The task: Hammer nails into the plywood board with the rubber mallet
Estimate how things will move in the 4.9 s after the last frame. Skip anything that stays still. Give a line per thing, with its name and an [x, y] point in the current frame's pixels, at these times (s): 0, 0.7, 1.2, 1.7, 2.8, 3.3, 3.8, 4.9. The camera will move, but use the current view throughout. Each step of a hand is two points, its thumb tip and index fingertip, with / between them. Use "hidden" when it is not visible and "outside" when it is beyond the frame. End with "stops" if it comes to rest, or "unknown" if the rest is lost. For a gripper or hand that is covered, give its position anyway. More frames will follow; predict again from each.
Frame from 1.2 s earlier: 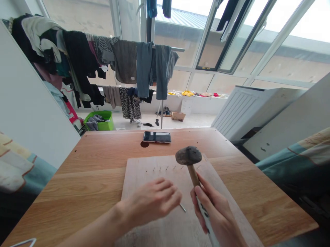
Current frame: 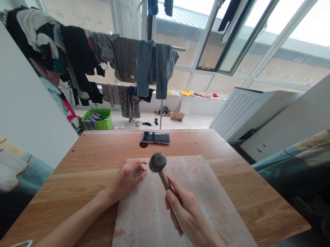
rubber mallet: [166, 182] [185, 194] [197, 201] stops
left hand: [143, 171]/[147, 165] [143, 173]/[147, 161] [135, 178]/[140, 169] [158, 224]/[165, 209] [160, 225]/[164, 207] unknown

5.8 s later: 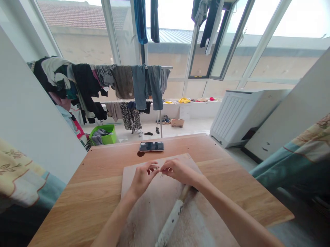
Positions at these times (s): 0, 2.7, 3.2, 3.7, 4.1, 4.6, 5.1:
rubber mallet: [183, 196] [183, 196] [183, 196] [180, 202] [194, 202] [205, 195] [206, 196]
steel nail: hidden [142, 183] [142, 183] [143, 182] [144, 182] [168, 173] [182, 167]
right hand: [161, 174]/[159, 173] [211, 206]/[208, 200] [207, 206]/[202, 200] [175, 206]/[171, 209] [191, 209]/[193, 208] [203, 201]/[205, 185] [202, 204]/[203, 189]

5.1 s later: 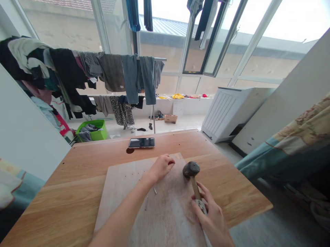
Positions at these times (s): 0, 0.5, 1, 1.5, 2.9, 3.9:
rubber mallet: [196, 191] [198, 190] [191, 178] [186, 177] [194, 186] [194, 186]
left hand: [173, 164]/[177, 166] [173, 167]/[177, 162] [173, 166]/[176, 160] [173, 167]/[176, 157] [159, 178]/[165, 172] [162, 168]/[167, 169]
right hand: [192, 199]/[194, 184] [195, 196]/[192, 187] [186, 176]/[186, 180] [183, 179]/[180, 175] [188, 187]/[187, 187] [189, 188]/[186, 185]

